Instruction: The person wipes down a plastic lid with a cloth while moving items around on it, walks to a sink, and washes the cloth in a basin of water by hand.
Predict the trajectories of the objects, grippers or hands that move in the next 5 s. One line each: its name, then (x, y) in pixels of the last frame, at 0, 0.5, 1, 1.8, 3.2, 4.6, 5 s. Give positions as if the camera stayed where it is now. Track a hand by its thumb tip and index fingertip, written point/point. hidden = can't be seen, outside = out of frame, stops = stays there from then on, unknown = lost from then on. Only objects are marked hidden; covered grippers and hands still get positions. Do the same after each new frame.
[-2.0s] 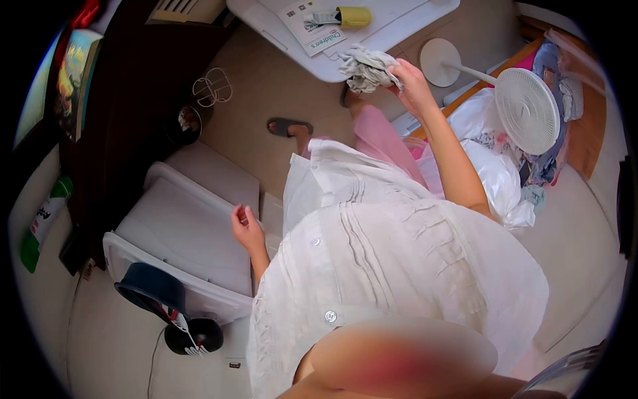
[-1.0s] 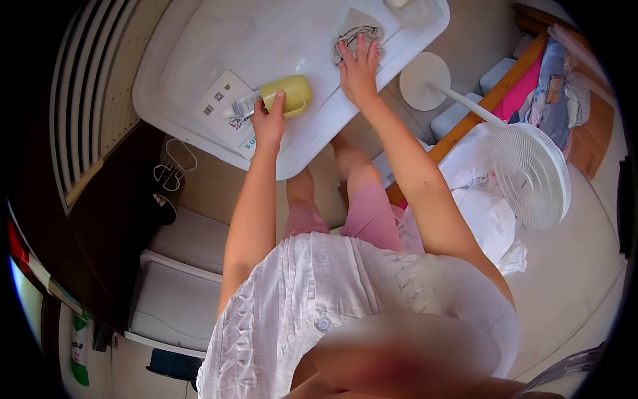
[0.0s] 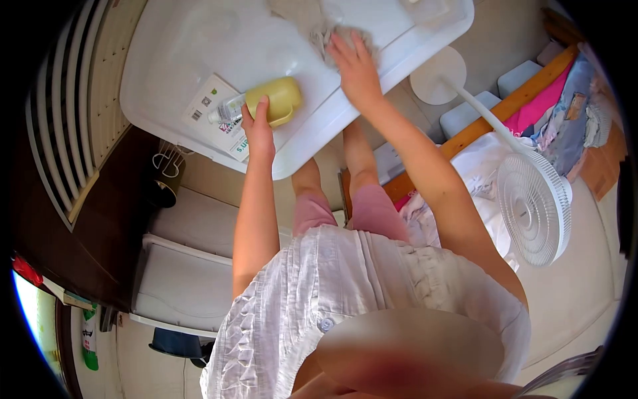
grey-beige cloth: (329, 36) (333, 13) (330, 20) (327, 32) (327, 32) (319, 23) (319, 22)
white pedestal fan: (532, 206) (532, 206) (532, 206) (532, 206) (524, 212) (494, 233) (494, 233)
right hand: (342, 64)/(331, 46) (343, 22)/(333, 1) outside (352, 86)/(349, 60) (483, 126)/(488, 120) (320, 59)/(313, 31) (320, 44)/(320, 26)

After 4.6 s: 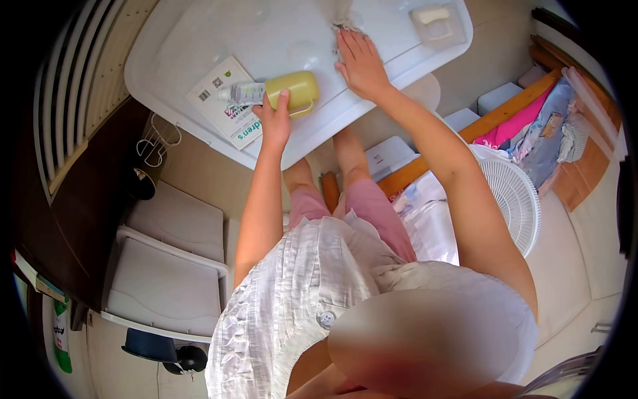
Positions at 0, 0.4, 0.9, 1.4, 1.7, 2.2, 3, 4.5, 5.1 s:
grey-beige cloth: (345, 26) (344, 25) (365, 35) (347, 45) (329, 45) (304, 42) (278, 39) (276, 37) outside
right hand: (339, 58)/(340, 32) (342, 45)/(345, 29) (413, 11)/(400, 7) (388, 16)/outside (326, 11)/outside (326, 65)/(303, 51) (281, 87)/(269, 59) (280, 84)/(269, 57) (254, 22)/outside

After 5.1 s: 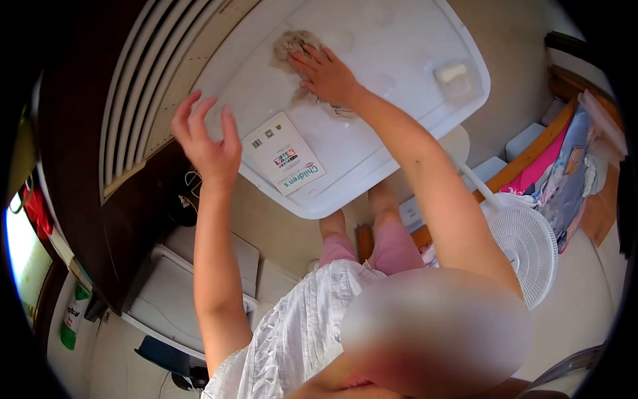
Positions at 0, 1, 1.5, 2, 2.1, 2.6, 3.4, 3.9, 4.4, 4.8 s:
grey-beige cloth: (301, 58) (371, 18) (274, 30) (379, 19) (350, 50) (361, 50) (305, 143) (279, 193) (290, 198) (299, 202)
white children's book: (283, 154) (283, 154) (283, 154) (283, 154) (279, 155) (273, 172) (255, 215) (249, 219) (253, 221) (248, 222)
small green object: hidden hidden (239, 130) (256, 177) (263, 173) (262, 198) (247, 243) (244, 248) (248, 250) (242, 249)
left hand: (225, 104)/(211, 94) outside (247, 134)/(243, 132) (256, 168)/(258, 173) (263, 166)/(260, 170) (265, 185)/(268, 191) (245, 230)/(251, 223) (242, 235)/(247, 226) (245, 239)/(251, 230) (240, 238)/(244, 229)
right hand: (302, 83)/(294, 59) outside (271, 71)/(264, 47) (377, 7)/outside (343, 31)/(339, 14) (350, 21)/(350, 6) (258, 55)/(254, 37) (308, 206)/(290, 205) (205, 143)/(193, 129) (323, 216)/(304, 209)

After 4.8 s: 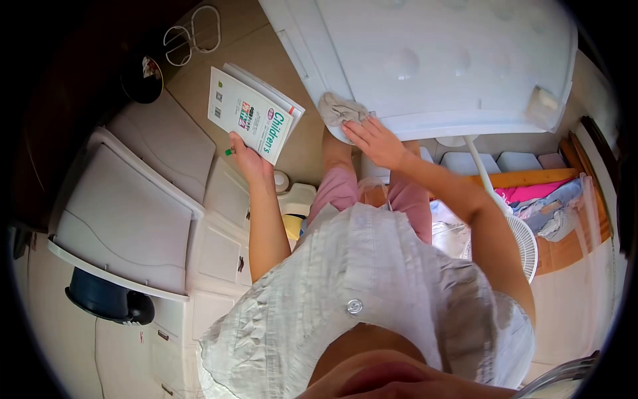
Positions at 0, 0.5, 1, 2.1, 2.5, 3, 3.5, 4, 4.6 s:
grey-beige cloth: (342, 112) (294, 37) outside (542, 21) (438, 14) (514, 70) (504, 69) (512, 83) (522, 78)
white children's book: (253, 113) (256, 114) (330, 93) (360, 0) (366, 3) (473, 44) stops
small green object: (229, 152) (236, 152) (293, 115) (316, 15) outside (472, 16) (543, 94) (548, 59) (452, 4)
small clear box with a cream clasp: (542, 107) (542, 107) (542, 107) (542, 107) (542, 107) (542, 107) (543, 110) (536, 76) (479, 19)
left hand: (232, 133)/(240, 121) (238, 135)/(246, 122) (300, 98)/(301, 96) outside/(315, 3) outside (481, 22)/(472, 11) (548, 105)/(530, 93) (548, 73)/(534, 65) (459, 16)/(448, 26)
right hand: (365, 142)/(348, 124) (323, 61)/(297, 53) outside unknown

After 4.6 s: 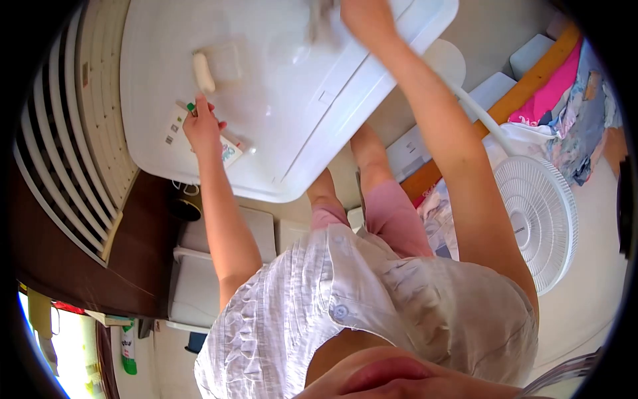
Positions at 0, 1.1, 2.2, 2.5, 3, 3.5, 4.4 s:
grey-beige cloth: (321, 20) (297, 61) (313, 75) (365, 34) (325, 106) (399, 4) outside
small green object: (191, 108) (288, 114) stops
left hand: (206, 98)/(215, 110) (285, 106)/(283, 108) stops
right hand: (337, 6)/outside (313, 90)/(296, 75) (326, 100)/(317, 88) (381, 26)/(379, 9) (325, 130)/(331, 107) outside outside

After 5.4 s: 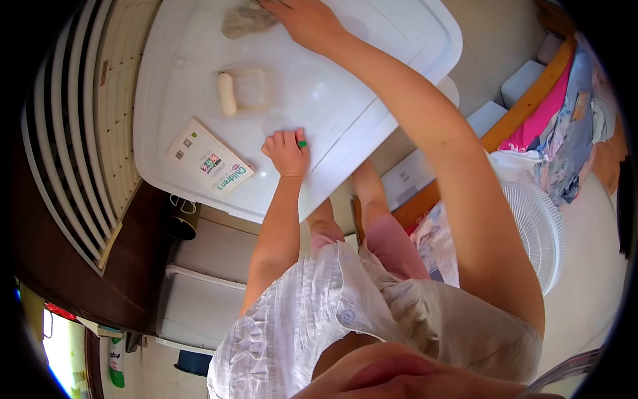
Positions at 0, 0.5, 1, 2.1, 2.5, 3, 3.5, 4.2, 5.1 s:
grey-beige cloth: (249, 20) (284, 13) hidden hidden (293, 157) (280, 135) (271, 139) (265, 177) hidden
white children's book: (209, 160) (209, 160) (209, 160) (209, 160) (209, 160) (209, 160) (209, 160) (209, 167) (178, 272)
small green object: (302, 145) (301, 144) (300, 143) (274, 173) (268, 181) (260, 216) (251, 214) (202, 208) (192, 311)
left hand: (301, 131)/(296, 138) (299, 130)/(296, 136) (300, 130)/(296, 136) (279, 166)/(279, 166) (274, 175)/(278, 178) (265, 209)/(271, 213) (253, 206)/(258, 208) (207, 197)/(212, 198) (188, 300)/(195, 301)
right hand: (285, 25)/(274, 10) (288, 8)/outside (441, 35)/(439, 21) (419, 52)/(416, 33) (306, 177)/(295, 173) (297, 157)/(289, 150) (271, 172)/(268, 164) (274, 209)/(266, 205) (147, 158)/(143, 150)

